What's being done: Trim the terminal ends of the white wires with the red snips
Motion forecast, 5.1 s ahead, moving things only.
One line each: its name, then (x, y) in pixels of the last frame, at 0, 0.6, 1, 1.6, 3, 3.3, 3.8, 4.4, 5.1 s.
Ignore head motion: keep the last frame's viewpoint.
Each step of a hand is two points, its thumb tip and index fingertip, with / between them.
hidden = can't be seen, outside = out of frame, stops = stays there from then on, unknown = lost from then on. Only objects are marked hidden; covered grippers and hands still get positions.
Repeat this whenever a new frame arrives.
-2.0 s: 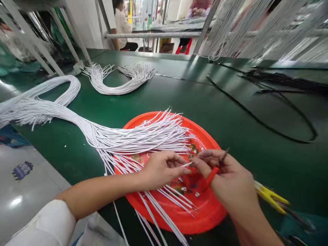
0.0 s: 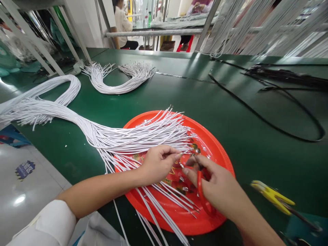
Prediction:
red-handled snips: (201, 180) (203, 168) (198, 172) (215, 182) (213, 166) (198, 164) (220, 173) (219, 174) (213, 173)
white wire: (179, 155) (177, 163) (180, 168) (186, 177) (182, 189) hidden hidden hidden hidden
left hand: (179, 156)/(182, 157) (178, 164)/(183, 168) (175, 172)/(179, 174) (187, 175)/(190, 179) (185, 191)/(185, 192) (186, 211)/(185, 210) (185, 163)/(193, 158) (185, 161)/(189, 162) (184, 161)/(187, 160)
right hand: (183, 166)/(186, 166) (199, 176)/(183, 164) (200, 179)/(184, 170) (188, 175)/(198, 171) (203, 156)/(204, 151) (191, 157)/(193, 150) (199, 157)/(207, 153) (196, 158)/(203, 156) (194, 157)/(201, 156)

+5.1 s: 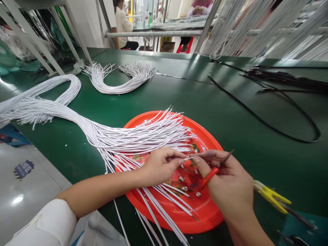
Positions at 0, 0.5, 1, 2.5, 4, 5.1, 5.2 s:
red-handled snips: (213, 173) (194, 175) (190, 178) (199, 173) (207, 167) (215, 173) (215, 173)
white wire: (184, 159) (181, 157) (181, 159) (181, 169) (188, 194) hidden hidden
left hand: (184, 160)/(187, 160) (181, 157)/(186, 159) (182, 159)/(186, 162) (176, 169)/(184, 174) (188, 193)/(191, 196) (189, 165)/(189, 161) (186, 162)/(188, 162)
right hand: (194, 157)/(200, 156) (183, 162)/(185, 162) (179, 170)/(180, 168) (201, 178)/(187, 171) (201, 158)/(200, 153) (195, 157)/(201, 155) (194, 157)/(201, 154)

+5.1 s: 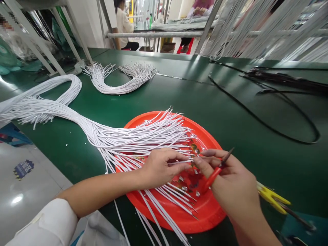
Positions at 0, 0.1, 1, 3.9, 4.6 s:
red-handled snips: (215, 173) (215, 173) (216, 171) hidden (217, 181)
white wire: (182, 162) (185, 161) (186, 160) (186, 165) (187, 175)
left hand: (189, 166)/(189, 161) (186, 162)/(189, 162) (185, 161)/(187, 163) (183, 169)/(188, 168) (185, 171)/(188, 176)

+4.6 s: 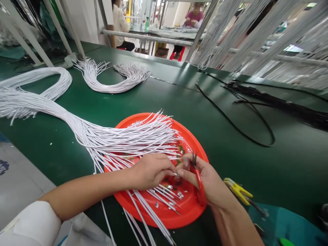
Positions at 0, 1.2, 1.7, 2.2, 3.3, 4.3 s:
red-handled snips: (198, 179) (174, 179) (175, 179) (189, 176) (198, 182) (188, 173)
white wire: (173, 174) (168, 160) (168, 159) (170, 165) (174, 175) (171, 159)
left hand: (172, 170)/(174, 175) (170, 161)/(171, 163) (169, 162)/(171, 163) (169, 164)/(173, 167) (172, 172)/(176, 176) (171, 160)/(170, 166)
right hand: (176, 170)/(184, 165) (165, 167)/(168, 169) (167, 170)/(167, 169) (178, 164)/(177, 160) (175, 174)/(184, 170) (176, 158)/(188, 163)

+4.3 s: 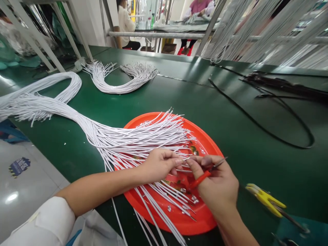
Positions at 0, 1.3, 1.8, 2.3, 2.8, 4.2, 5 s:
red-handled snips: (204, 176) (220, 174) (221, 167) (226, 168) (226, 167) (219, 174) (216, 175)
white wire: (183, 161) (180, 156) (187, 170) (185, 190) hidden hidden hidden
white wire: hidden hidden hidden hidden (182, 171) (190, 158) (189, 160)
left hand: (183, 161)/(183, 167) (182, 157)/(182, 160) (187, 171)/(190, 175) (190, 190)/(189, 189) (182, 172)/(178, 173) (187, 159)/(191, 159) (186, 161)/(188, 166)
right hand: (189, 160)/(203, 165) (198, 157)/(209, 158) (208, 152)/(216, 151) (212, 151)/(220, 151) (214, 150)/(221, 150) (200, 157)/(208, 157) (198, 159)/(207, 160)

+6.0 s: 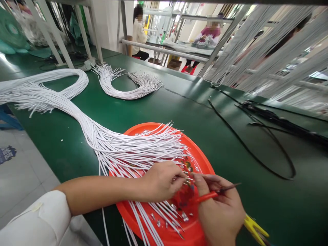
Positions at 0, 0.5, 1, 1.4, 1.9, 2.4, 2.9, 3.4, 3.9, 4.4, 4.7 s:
red-handled snips: (211, 195) (203, 194) (209, 194) (184, 192) (182, 192) (182, 193) (206, 194) (203, 193) (200, 193) (199, 192) (193, 192)
left hand: (181, 179)/(182, 183) (182, 179)/(183, 182) (182, 175)/(187, 177) (182, 171)/(185, 173) (180, 173)/(184, 175) (182, 172)/(182, 175) (181, 176)/(182, 179) (182, 172)/(180, 173) (181, 174)/(180, 177) stops
right hand: (195, 174)/(203, 176) (190, 175)/(198, 177) (195, 174)/(202, 176) (176, 178)/(175, 177) (177, 179)/(175, 177) (176, 179)/(174, 177) (191, 176)/(198, 176) (190, 174)/(196, 175) (189, 175)/(195, 175) (189, 176)/(196, 180) (190, 180)/(193, 180)

